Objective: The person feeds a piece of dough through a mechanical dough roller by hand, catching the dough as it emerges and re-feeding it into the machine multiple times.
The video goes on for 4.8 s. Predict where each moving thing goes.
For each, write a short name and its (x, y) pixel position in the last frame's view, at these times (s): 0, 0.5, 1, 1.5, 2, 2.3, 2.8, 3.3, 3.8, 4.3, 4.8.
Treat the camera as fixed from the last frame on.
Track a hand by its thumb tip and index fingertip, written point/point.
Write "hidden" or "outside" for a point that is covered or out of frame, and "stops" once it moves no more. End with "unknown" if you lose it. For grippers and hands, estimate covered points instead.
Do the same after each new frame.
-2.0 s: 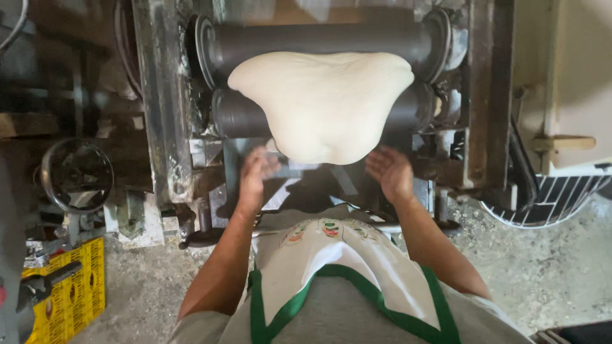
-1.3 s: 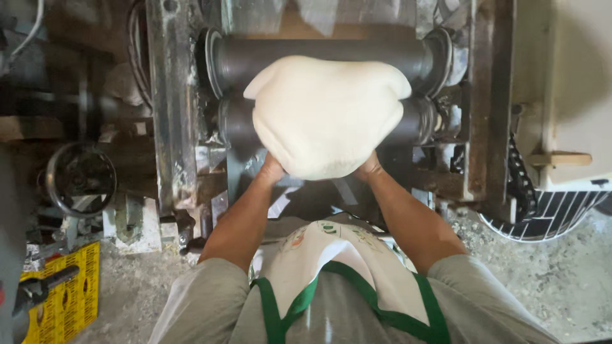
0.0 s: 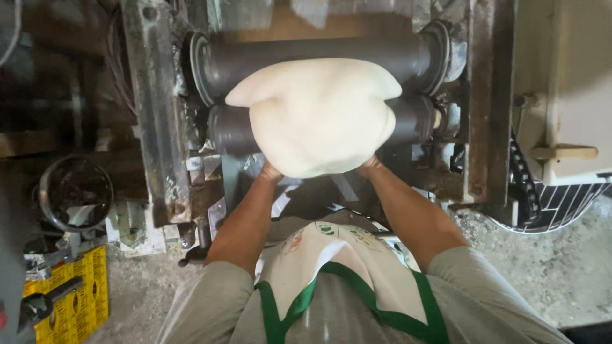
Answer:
large piece of white dough: (318, 115) (312, 133) (319, 115) (323, 117) (320, 118) (320, 115) (312, 114) (309, 120) (316, 120) (322, 116) (321, 113)
left hand: (290, 145)/(292, 131) (253, 172)/(277, 157) (277, 159)/(284, 160) (286, 151)/(294, 143) (248, 177)/(263, 156) (273, 170)/(283, 179) (286, 143)/(288, 128) (235, 170)/(260, 156) (287, 154)/(302, 169) (265, 147)/(290, 141) (271, 173)/(282, 178)
right hand: (353, 132)/(338, 131) (395, 161)/(362, 152) (361, 142)/(348, 145) (349, 136)/(336, 133) (404, 165)/(387, 157) (364, 148)/(356, 145) (345, 129)/(331, 127) (392, 163)/(379, 151) (349, 128)/(340, 130) (358, 142)/(342, 133) (376, 159)/(369, 157)

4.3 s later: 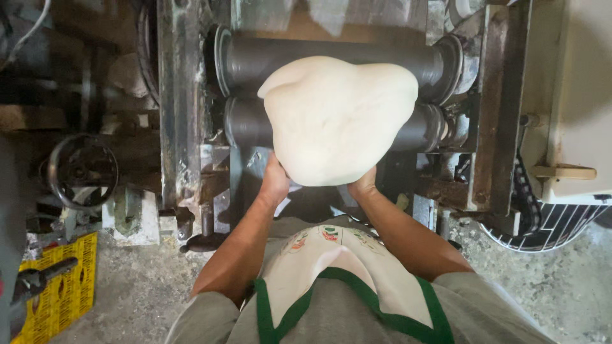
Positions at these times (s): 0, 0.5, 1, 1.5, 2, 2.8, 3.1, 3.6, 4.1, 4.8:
left hand: (277, 143)/(301, 140) (278, 170)/(288, 176) (299, 130)/(310, 125) (271, 162)/(288, 150) (289, 146)/(297, 151) (275, 153)/(275, 141) (275, 168)/(280, 169) (293, 130)/(303, 126) (261, 158)/(275, 153) (291, 123)/(301, 119)
right hand: (368, 147)/(352, 137) (381, 166)/(374, 164) (363, 129)/(349, 128) (399, 152)/(386, 147) (364, 144)/(353, 147) (400, 159)/(375, 151) (392, 167)/(379, 164) (358, 124)/(346, 121) (392, 152)/(379, 145) (362, 126)/(349, 125)

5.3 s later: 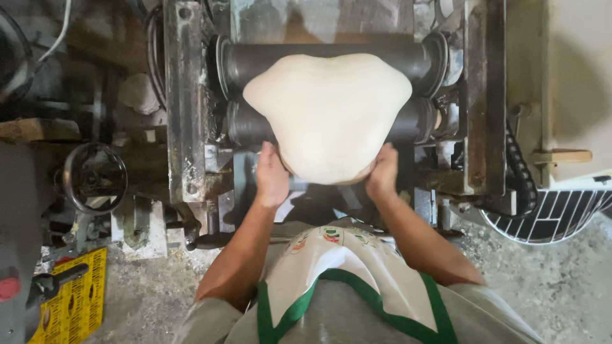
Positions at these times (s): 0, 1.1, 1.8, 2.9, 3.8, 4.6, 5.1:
left hand: (268, 146)/(290, 137) (296, 143)/(305, 131) (272, 171)/(279, 178) (256, 158)/(273, 153) (281, 145)/(288, 141) (287, 106)/(298, 106) (290, 135)/(301, 128)
right hand: (389, 143)/(368, 136) (366, 136)/(350, 131) (377, 165)/(365, 164) (387, 158)/(377, 158) (388, 148)/(365, 140) (360, 132)/(353, 133) (366, 141)/(354, 138)

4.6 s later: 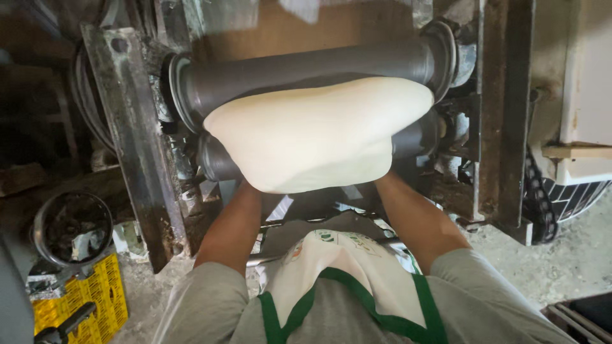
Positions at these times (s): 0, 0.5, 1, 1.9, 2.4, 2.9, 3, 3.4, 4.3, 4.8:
large piece of white dough: (318, 132) (309, 137) (315, 131) (318, 154) (319, 124) (311, 122) (307, 126) (303, 124) (310, 145) (305, 128)
left hand: (268, 125)/(280, 118) (273, 179)/(285, 163) (258, 190)/(270, 188) (253, 185)/(276, 169) (259, 202)/(271, 196) (269, 157)/(283, 142) (278, 165)/(285, 149) (239, 202)/(249, 188) (261, 183)/(276, 167) (249, 202)/(262, 198)
right hand: (354, 134)/(346, 132) (361, 158)/(347, 154) (380, 163)/(371, 162) (377, 175)/(354, 157) (382, 174)/(372, 172) (362, 136)/(344, 132) (366, 142)/(343, 135) (390, 158)/(374, 152) (377, 164)/(356, 153) (388, 166)/(374, 165)

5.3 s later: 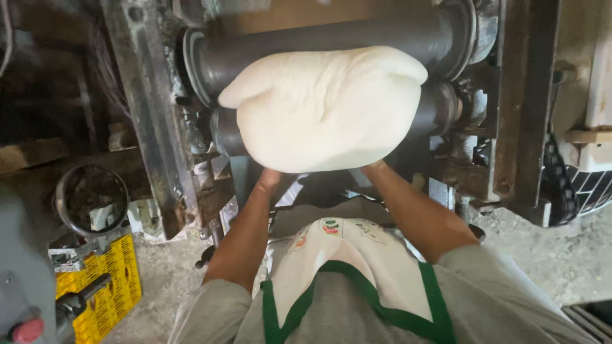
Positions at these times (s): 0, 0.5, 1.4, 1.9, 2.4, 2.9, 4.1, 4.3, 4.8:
large piece of white dough: (325, 107) (324, 114) (327, 112) (326, 114) (325, 117) (325, 129) (323, 128) (322, 122) (322, 112)
left hand: (282, 143)/(293, 137) (242, 202)/(270, 183) (287, 151)/(298, 142) (255, 184)/(270, 175) (279, 126)/(292, 119) (260, 173)/(287, 157) (263, 172)/(288, 155) (246, 192)/(265, 163) (272, 125)/(287, 118)
right hand: (366, 128)/(350, 120) (413, 154)/(407, 146) (366, 138)/(351, 132) (407, 159)/(389, 156) (360, 125)/(347, 123) (404, 156)/(377, 142) (406, 155)/(376, 144) (424, 167)/(402, 157) (364, 127)/(353, 128)

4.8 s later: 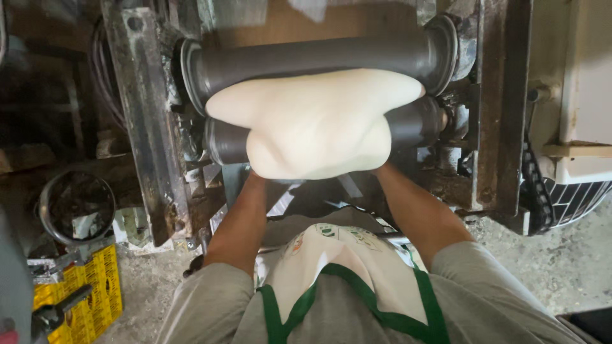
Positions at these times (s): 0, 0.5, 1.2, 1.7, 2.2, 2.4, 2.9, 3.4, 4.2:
large piece of white dough: (317, 120) (315, 137) (318, 121) (318, 137) (321, 116) (324, 117) (325, 125) (324, 119) (316, 125)
left hand: (267, 132)/(281, 126) (254, 175)/(280, 158) (271, 140)/(283, 135) (269, 166)/(294, 155) (268, 174)/(284, 173) (282, 145)/(290, 139) (277, 156)/(295, 147) (256, 178)/(267, 168) (274, 162)/(290, 149)
right hand: (357, 136)/(346, 136) (377, 159)/(350, 149) (350, 142)/(343, 139) (372, 159)/(346, 148) (385, 162)/(375, 160) (352, 150)/(350, 138) (379, 149)/(358, 137) (400, 165)/(384, 162) (377, 152)/(355, 143)

